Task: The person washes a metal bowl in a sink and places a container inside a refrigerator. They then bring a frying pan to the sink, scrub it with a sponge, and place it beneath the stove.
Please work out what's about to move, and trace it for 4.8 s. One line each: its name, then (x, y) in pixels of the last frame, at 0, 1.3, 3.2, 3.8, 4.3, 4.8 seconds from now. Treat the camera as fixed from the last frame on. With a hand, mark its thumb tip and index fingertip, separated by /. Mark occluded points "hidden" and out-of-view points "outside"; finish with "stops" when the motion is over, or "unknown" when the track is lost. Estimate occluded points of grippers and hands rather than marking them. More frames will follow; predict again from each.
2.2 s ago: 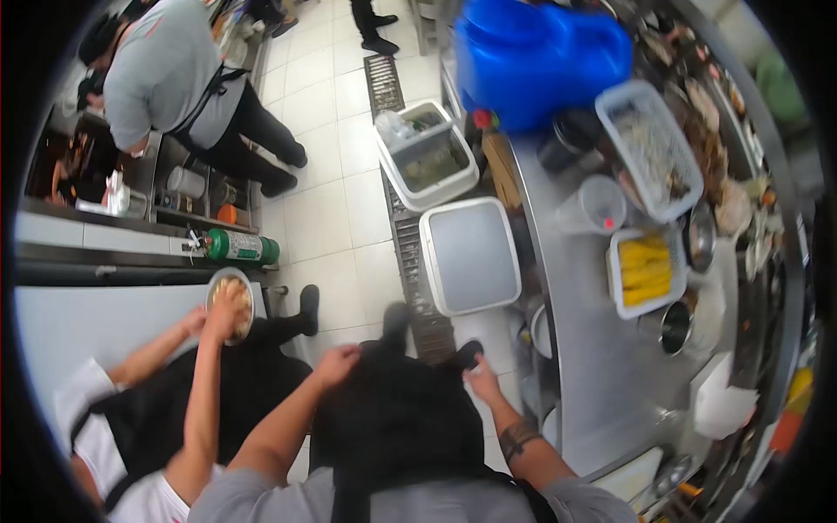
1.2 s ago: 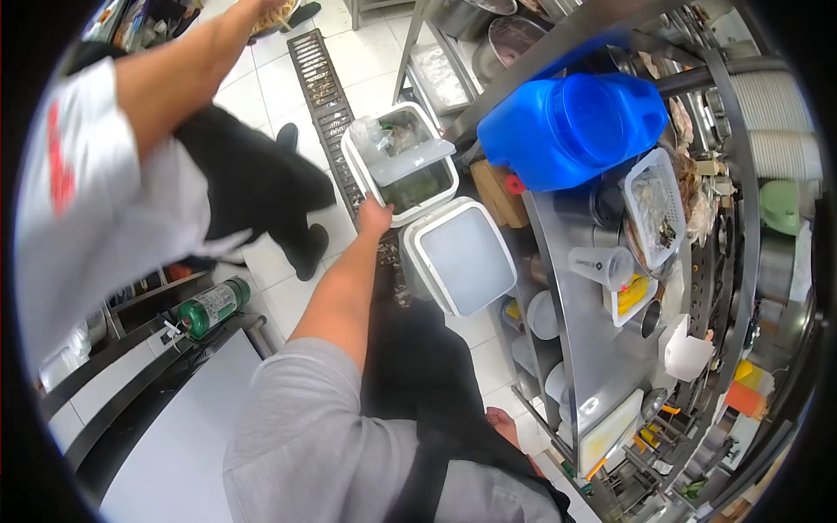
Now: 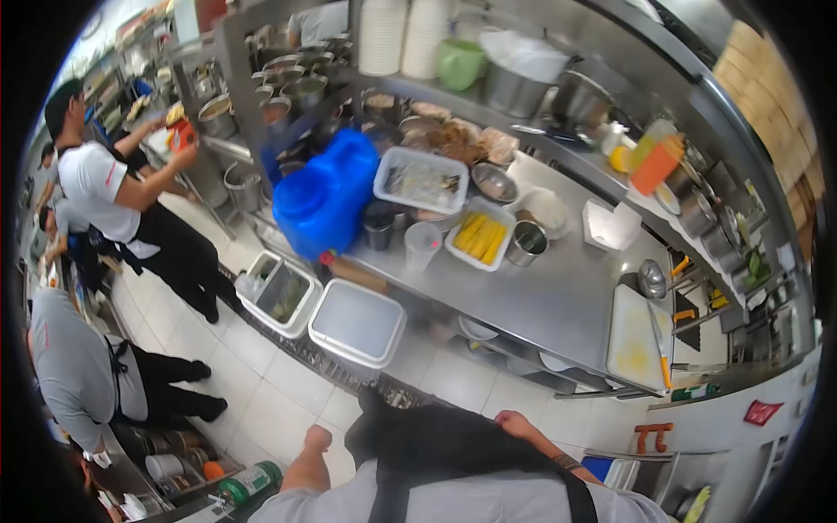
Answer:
left hand: (326, 441)/(324, 440) (398, 424)/(404, 418) (595, 432)/(588, 430) (705, 425)/(704, 423) (703, 372)/(699, 368) (705, 350)/(700, 348)
right hand: (494, 421)/(494, 423) (539, 437)/(537, 442) outside/(551, 521) (673, 480)/(666, 484) (715, 433)/(711, 436) (691, 398)/(689, 401)

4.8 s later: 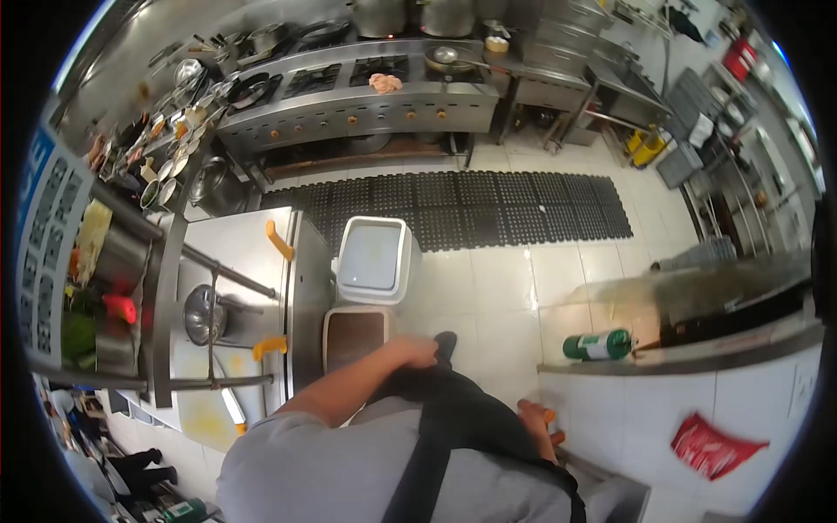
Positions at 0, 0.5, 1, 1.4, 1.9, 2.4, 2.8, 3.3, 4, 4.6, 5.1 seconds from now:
left hand: (435, 362)/(426, 356) (456, 236)/(446, 239) (398, 212)/(395, 220) (445, 204)/(445, 212) (443, 88)/(438, 95) (520, 142)/(517, 148) (528, 117)/(524, 123) (531, 136)/(526, 140) (530, 153)/(529, 158) (543, 152)/(540, 159) (537, 152)/(538, 159)
right hand: (516, 408)/(517, 411) (537, 350)/(539, 351) (552, 210)/(552, 212) (548, 128)/(546, 130) (569, 96)/(569, 98) (576, 38)/(574, 39) (573, 34)/(571, 35) (577, 39)/(574, 40) (555, 88)/(558, 91) (557, 56)/(554, 56) (579, 126)/(577, 130)

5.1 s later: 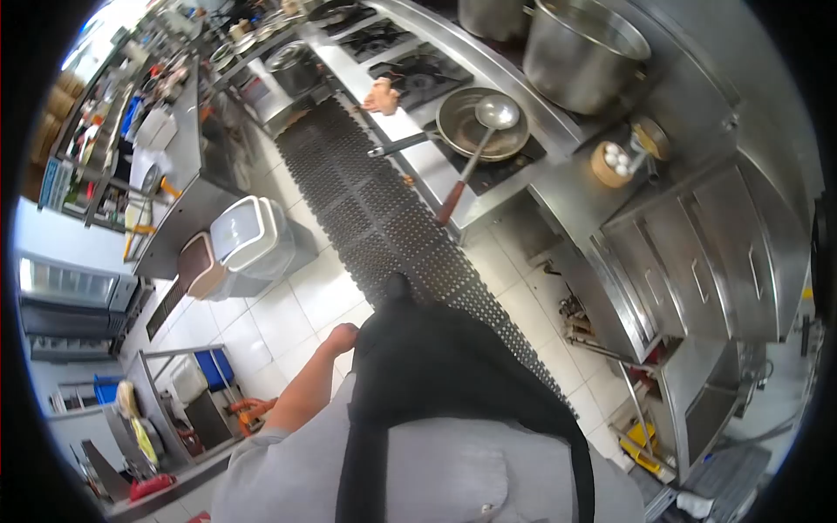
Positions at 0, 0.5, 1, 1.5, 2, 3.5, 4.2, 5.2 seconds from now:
black frying pan: (336, 13) (336, 13) (336, 13) (336, 13) (336, 13) (328, 13) (431, 146) (666, 455)
left hand: (359, 331)/(357, 336) (339, 332)/(339, 336) (299, 349)/(302, 352) (283, 304)/(285, 307) (254, 199)/(256, 203) (290, 32)/(288, 33) (352, 95)/(359, 88) (645, 433)/(645, 423)
right hand: (509, 379)/(506, 377) (532, 304)/(532, 305) (394, 282)/(404, 281) (319, 231)/(328, 230) (288, 116)/(294, 119) (270, 187)/(269, 192) (302, 273)/(308, 278) (409, 518)/(405, 518)

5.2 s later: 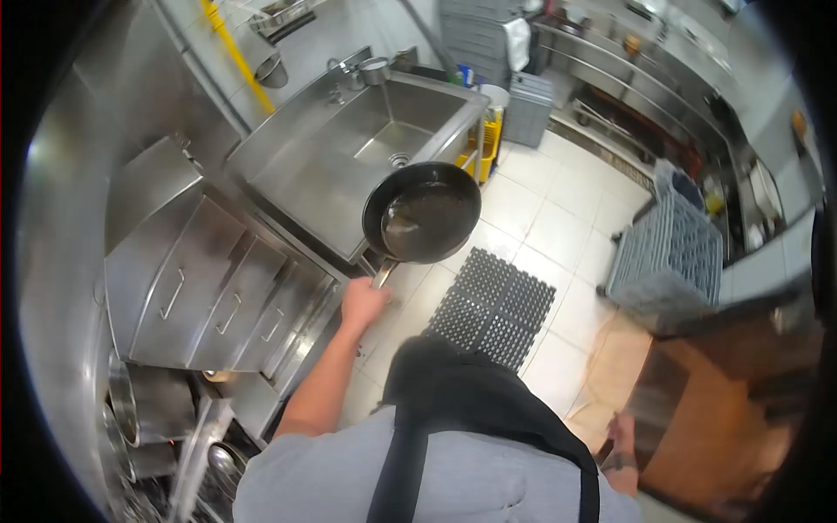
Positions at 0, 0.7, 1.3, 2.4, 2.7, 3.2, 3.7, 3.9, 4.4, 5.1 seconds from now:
black frying pan: (421, 213) (386, 115) (388, 146) (372, 113) (390, 159) (380, 114) (376, 132) (372, 138) (376, 153) (379, 150)
soapy green sponge: hidden hidden hidden hidden hidden hidden (370, 72) (367, 57) (388, 149) (377, 137)
left hand: (389, 291)/(380, 295) (385, 150)/(382, 155) (394, 168)/(389, 175) (355, 97)/(360, 92) (404, 195)/(399, 203) (403, 126)/(409, 138) (397, 147)/(394, 160) (391, 157)/(389, 167) (398, 173)/(398, 182) (403, 175)/(403, 182)
right hand: (615, 412)/(614, 419) (468, 99)/(463, 91) (343, 88)/(334, 86) (335, 102)/(336, 108) (349, 102)/(348, 109) (362, 60)/(359, 62) (371, 74)/(365, 75) (366, 56)/(365, 55) (397, 152)/(394, 154) (389, 141)/(382, 143)

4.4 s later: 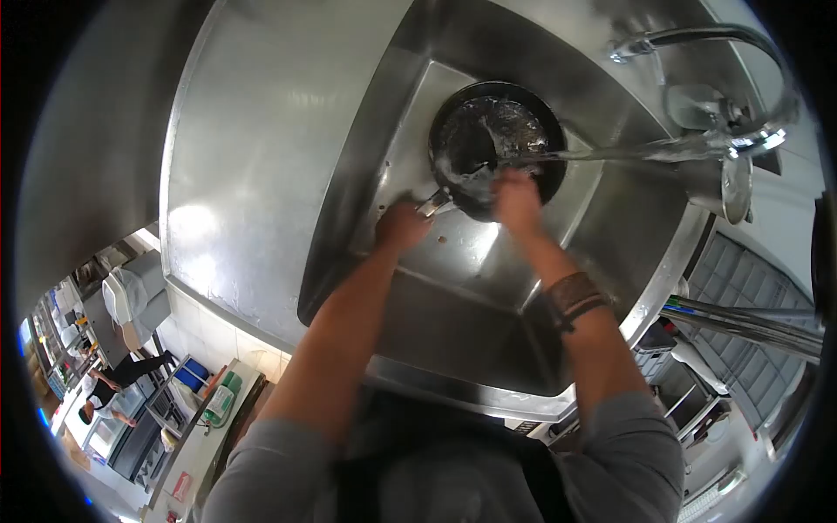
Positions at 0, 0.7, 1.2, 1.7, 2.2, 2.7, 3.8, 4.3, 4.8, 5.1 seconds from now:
black frying pan: (497, 150) (507, 153) (516, 174) (539, 251) (499, 150) (508, 152) (520, 157) stops
soapy green sponge: (510, 175) (553, 139) (517, 220) (577, 145) (478, 182) (477, 160) (502, 208) (461, 145) (480, 136) (559, 125)
left hand: (429, 222)/(418, 218) (435, 227)/(427, 222) (477, 257)/(451, 271) (503, 319)/(478, 336) (437, 225)/(424, 224) (439, 222)/(430, 220) (442, 221)/(437, 221) (439, 225)/(430, 223) (443, 231)/(437, 229) (445, 230)/(439, 230)
right hand: (498, 201)/(496, 191) (540, 171)/(538, 151) (518, 239)/(514, 209) (556, 131)/(564, 120) (474, 193)/(477, 185) (468, 180)/(463, 161) (489, 213)/(494, 208) (450, 145)/(458, 146) (473, 155)/(472, 138) (539, 147)/(543, 130)

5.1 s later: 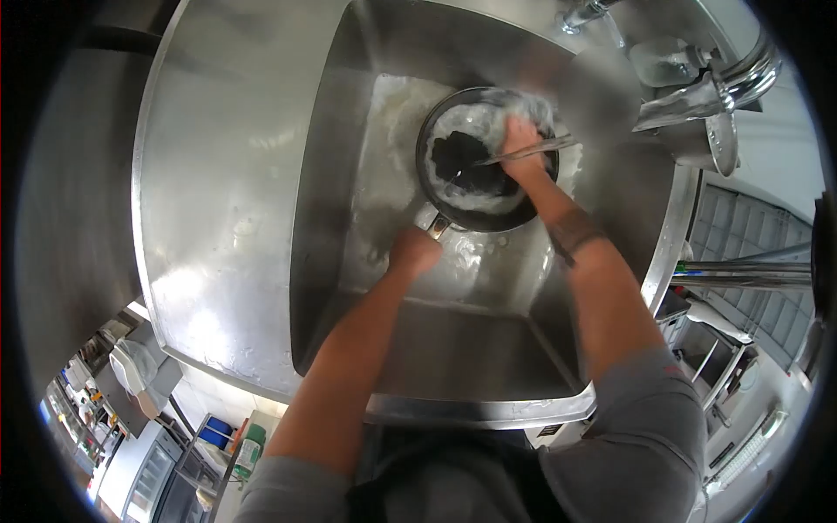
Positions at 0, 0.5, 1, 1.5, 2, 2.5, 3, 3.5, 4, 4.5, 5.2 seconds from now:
black frying pan: (487, 158) (515, 168) (581, 152) (572, 176) (529, 202) (538, 246) (552, 322) (538, 309) (445, 269) (380, 459) (178, 490)
soapy green sponge: (524, 115) (565, 229) hidden hidden hidden hidden hidden hidden hidden hidden hidden
chrome faucet handle: (578, 17) (578, 17) (578, 17) (578, 17) (578, 17) (578, 17) (578, 17) (578, 17) (606, 33) (622, 15) hidden
left hand: (430, 249)/(424, 251) (491, 268)/(480, 278) (573, 98)/(584, 109) (553, 108)/(560, 119) (486, 311)/(484, 330) (471, 402)/(452, 400) (455, 441)/(441, 432) (450, 435)/(438, 427) (393, 395)/(379, 363) (325, 468)/(316, 456) (236, 497)/(235, 491)
right hand: (509, 142)/(510, 124) (577, 235)/(567, 219) (669, 79)/(627, 77) (613, 74)/(556, 108) (599, 60)/(541, 81) (476, 243)/(479, 236) (512, 149)/(531, 127) (543, 201)/(544, 192) (604, 52)/(602, 45) (653, 156)/(643, 160) (263, 454)/(259, 440)

